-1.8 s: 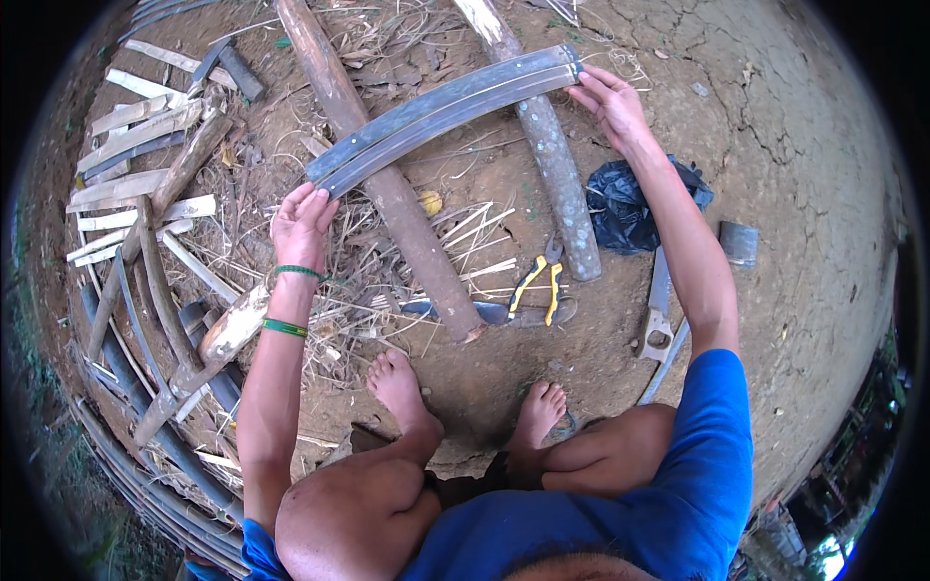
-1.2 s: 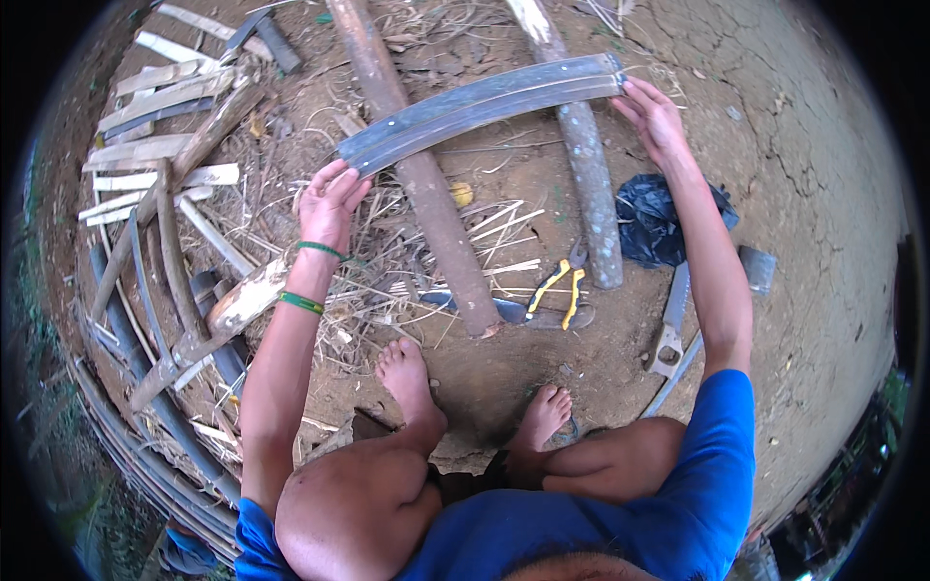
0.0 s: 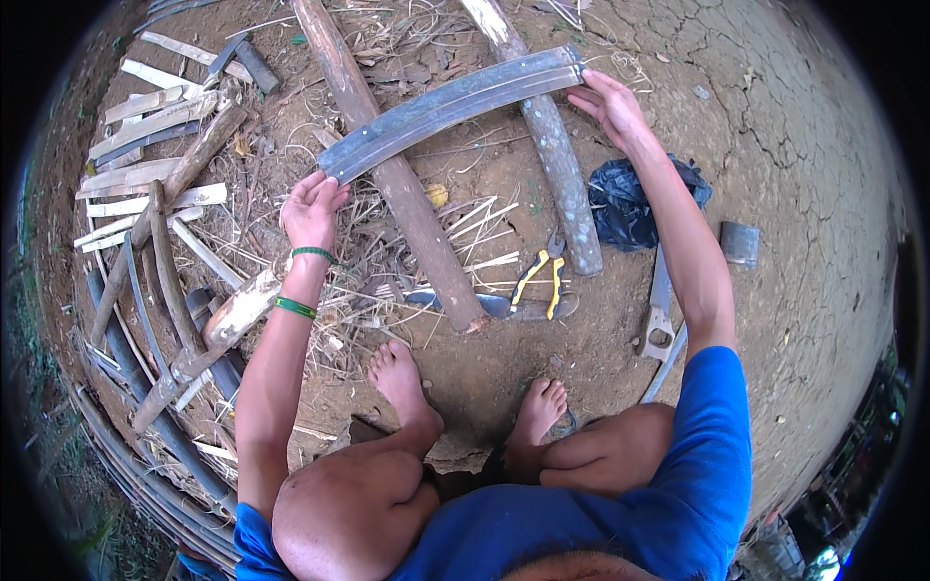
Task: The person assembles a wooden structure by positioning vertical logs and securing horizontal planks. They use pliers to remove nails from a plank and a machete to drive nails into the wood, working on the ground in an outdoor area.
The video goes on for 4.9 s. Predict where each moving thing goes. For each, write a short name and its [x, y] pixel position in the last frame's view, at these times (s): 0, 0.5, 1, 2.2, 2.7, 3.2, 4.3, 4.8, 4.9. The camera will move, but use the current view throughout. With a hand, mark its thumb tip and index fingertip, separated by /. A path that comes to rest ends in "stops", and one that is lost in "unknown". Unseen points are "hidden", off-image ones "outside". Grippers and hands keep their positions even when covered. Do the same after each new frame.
split bamboo slat: [455, 113] [497, 138] [400, 224] [405, 292] [400, 300] [404, 298] [409, 296] stops
yellow-handled pliers: [543, 273] [543, 273] [543, 273] [503, 221] [495, 225] [493, 234] [560, 203] [501, 213] [570, 223]
left hand: [331, 179]/[325, 171] [442, 194]/[406, 126] [394, 225]/[417, 222] [415, 284]/[399, 295] [419, 282]/[405, 293] [422, 280]/[408, 294] [424, 282]/[412, 294] [427, 276]/[412, 289] [428, 282]/[415, 296]
right hand: [586, 69]/[575, 69] [613, 65]/[602, 82] [522, 303]/[531, 262] [496, 242]/[514, 218] [504, 250]/[517, 226] [504, 248]/[513, 220] [519, 224]/[542, 200] [511, 239]/[526, 211] [508, 242]/[528, 215]

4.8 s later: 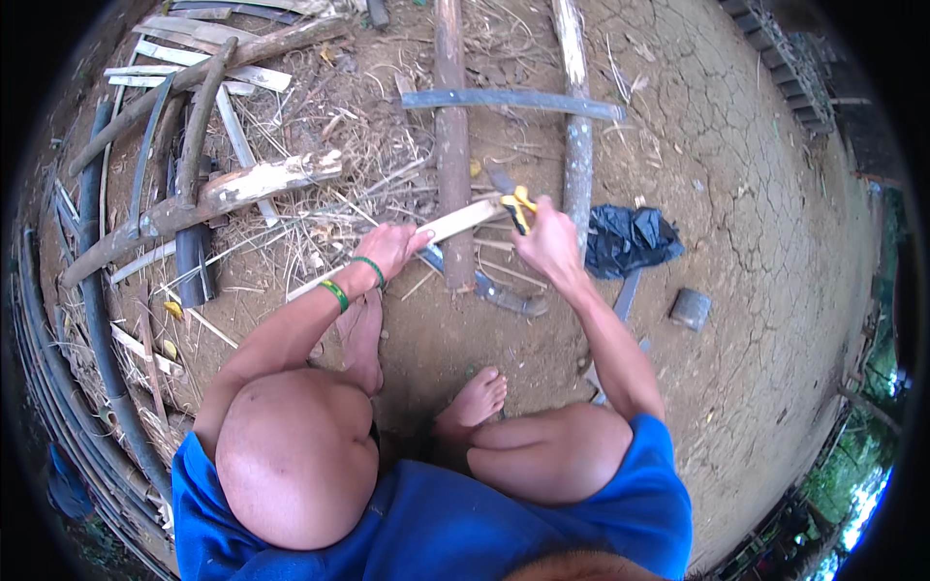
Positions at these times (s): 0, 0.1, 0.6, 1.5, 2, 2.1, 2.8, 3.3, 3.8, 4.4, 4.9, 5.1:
split bamboo slat: [404, 243] [407, 244] [408, 242] [417, 218] [369, 161] [371, 188] [407, 220] [397, 237] [403, 233] [399, 231] [406, 230] [384, 218]
yellow-handled pliers: [516, 203] [572, 228] [526, 193] [565, 198] [499, 229] [512, 237] [524, 189] [512, 206] [521, 197] [510, 204] [552, 181] [530, 205]
left hand: [431, 231]/[409, 241] [430, 237]/[408, 248] [428, 234]/[407, 244] [441, 213]/[425, 221] [326, 108]/[355, 137] [309, 144]/[344, 156] [429, 229]/[403, 213] [422, 234]/[393, 235] [432, 231]/[401, 232] [436, 227]/[405, 227] [430, 225]/[409, 229] [407, 204]/[410, 223]
right hand: [517, 226]/[538, 209] [518, 224]/[542, 209] [511, 221]/[533, 202] [527, 214]/[542, 205] [461, 258]/[477, 239] [473, 258]/[489, 237] [505, 211]/[509, 212] [512, 234]/[529, 208] [524, 218]/[544, 202] [512, 231]/[528, 217] [525, 208]/[530, 192] [519, 235]/[528, 216]

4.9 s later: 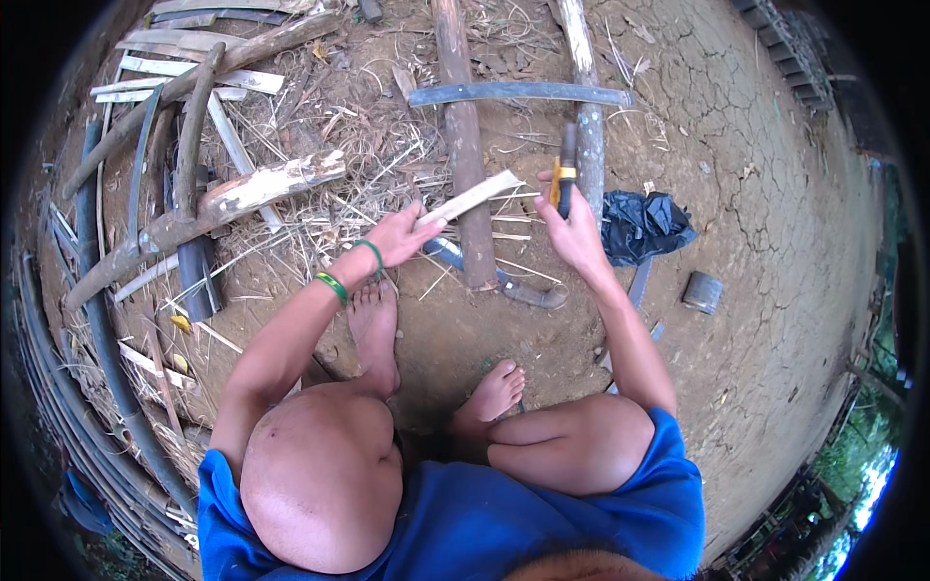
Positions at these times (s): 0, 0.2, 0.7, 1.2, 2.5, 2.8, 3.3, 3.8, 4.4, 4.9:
split bamboo slat: [417, 227] [396, 217] [380, 209] [396, 212] [411, 228] [413, 229] [408, 225] [412, 236] [411, 231] [414, 214]
yellow-handled pliers: [565, 173] [544, 197] [516, 228] [514, 224] [532, 231] [538, 240] [534, 231] [518, 247] [521, 250] [528, 234]
left hand: [442, 221]/[420, 226] [418, 201]/[422, 220] [397, 195]/[413, 211] [418, 206]/[421, 214] [426, 218]/[411, 258] [428, 220]/[401, 255] [434, 215]/[407, 242] [475, 222]/[456, 224] [470, 217]/[446, 218] [478, 197]/[450, 199]
right hand: [539, 201]/[543, 184] [535, 229]/[542, 209] [513, 260]/[499, 226] [524, 263]/[501, 231] [532, 237]/[519, 256] [542, 239]/[528, 265] [523, 246]/[541, 252] [516, 246]/[489, 238] [514, 255]/[497, 259] [513, 235]/[511, 261]

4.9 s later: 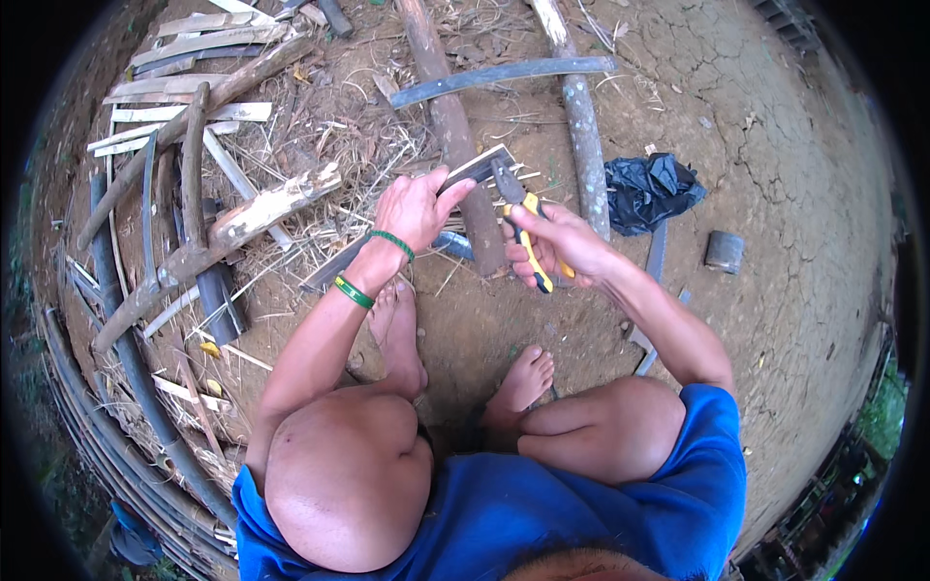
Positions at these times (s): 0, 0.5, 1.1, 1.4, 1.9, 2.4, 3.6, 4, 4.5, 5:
split bamboo slat: [411, 212] [403, 232] [397, 169] [373, 155] [331, 173] [326, 160] [337, 173] [387, 210] [390, 207] [388, 216]
yellow-handled pliers: [525, 214] [514, 225] [563, 232] [549, 223] [553, 249] [509, 250] [520, 238] [552, 208] [526, 210] [524, 226]
left hand: [470, 185]/[445, 193] [469, 199]/[445, 208] [429, 136]/[412, 157] [362, 96]/[388, 122] [227, 127]/[282, 116] [159, 163]/[245, 149] [192, 180]/[270, 171] [412, 227]/[410, 240] [449, 157]/[432, 171] [438, 163]/[428, 199]
right hand: [509, 217]/[513, 243] [499, 224]/[508, 248] [551, 245]/[559, 257] [542, 236]/[554, 238] [548, 262]/[545, 255] [513, 268]/[504, 259] [517, 222]/[511, 245] [536, 216]/[554, 245] [515, 217]/[513, 233] [513, 230]/[491, 229]

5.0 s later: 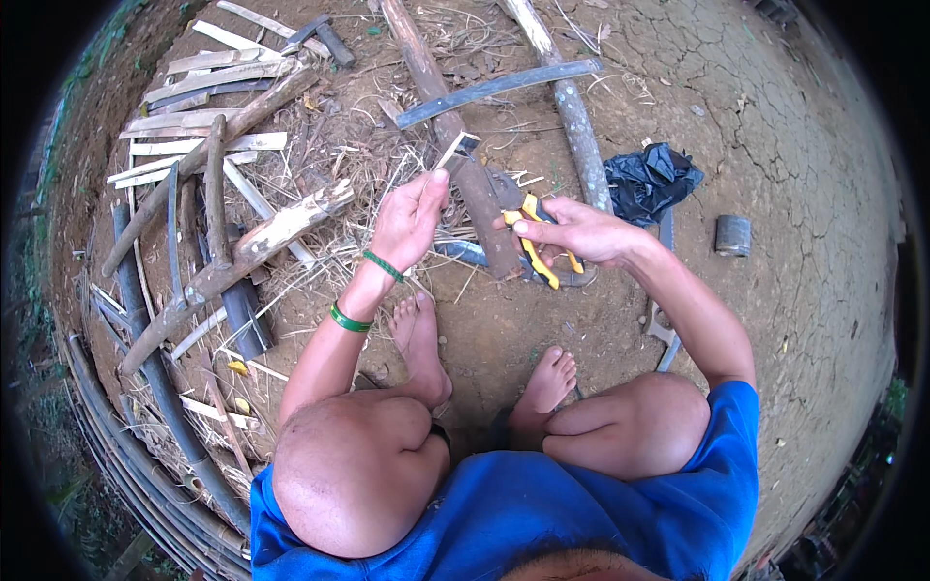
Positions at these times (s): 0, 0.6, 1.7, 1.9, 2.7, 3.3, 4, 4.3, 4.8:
split bamboo slat: [400, 225] [405, 234] [320, 252] [360, 252] [400, 272] [414, 273] [420, 248] [422, 249] [428, 269]
yellow-handled pliers: [526, 222] [520, 218] [562, 258] [517, 245] [510, 251] [510, 244] [512, 218] [513, 210] [523, 240]
left hand: [440, 172]/[436, 207] [455, 184]/[444, 205] [332, 203]/[338, 230] [393, 198]/[393, 242] [432, 210]/[425, 267] [458, 221]/[445, 276] [474, 203]/[455, 234] [474, 207]/[457, 236] [482, 235]/[458, 274]
right hand: [515, 226]/[497, 230] [511, 220]/[504, 238] [547, 267]/[564, 284] [510, 258]/[504, 266] [500, 263]/[487, 271] [500, 253]/[490, 269] [493, 212]/[509, 241] [497, 224]/[523, 235] [508, 254]/[529, 260]

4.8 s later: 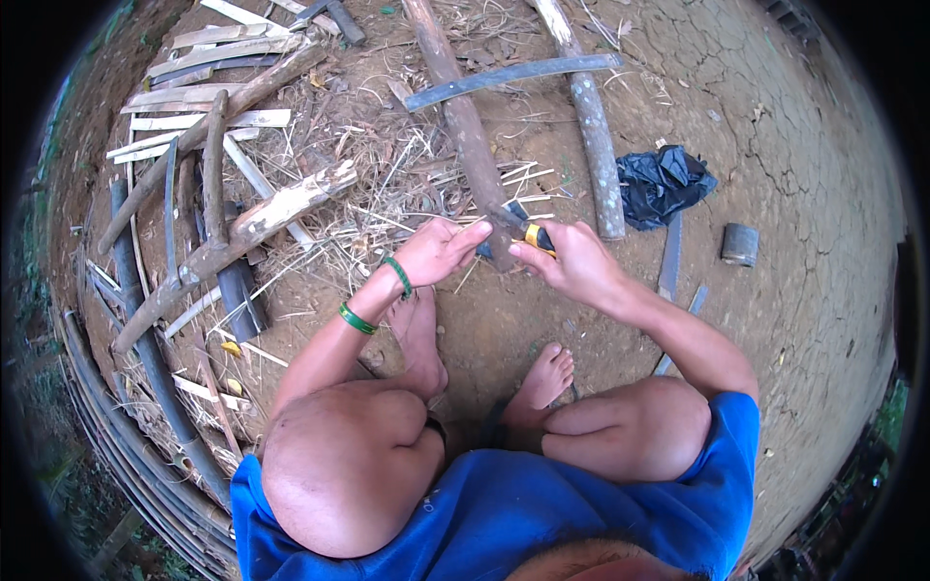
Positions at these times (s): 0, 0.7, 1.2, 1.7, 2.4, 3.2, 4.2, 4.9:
split bamboo slat: [429, 259] [423, 244] [425, 244] [424, 232] [406, 228] [425, 242] [427, 249] [430, 231]
yellow-handled pliers: [529, 234] [536, 244] [522, 232] [519, 231] [511, 220] [531, 234] [517, 243] [586, 179]
left hand: [486, 226]/[459, 265] [494, 220]/[477, 226] [484, 205]/[463, 239] [481, 205]/[467, 223] [474, 197]/[462, 204] [463, 233]/[427, 238] [468, 241]/[434, 247] [471, 219]/[442, 202]
right hand: [513, 248]/[534, 255] [524, 236]/[519, 266] [510, 224]/[515, 253] [503, 226]/[515, 248] [494, 216]/[508, 238] [525, 259]/[528, 263] [500, 233]/[499, 241] [586, 191]/[589, 171]

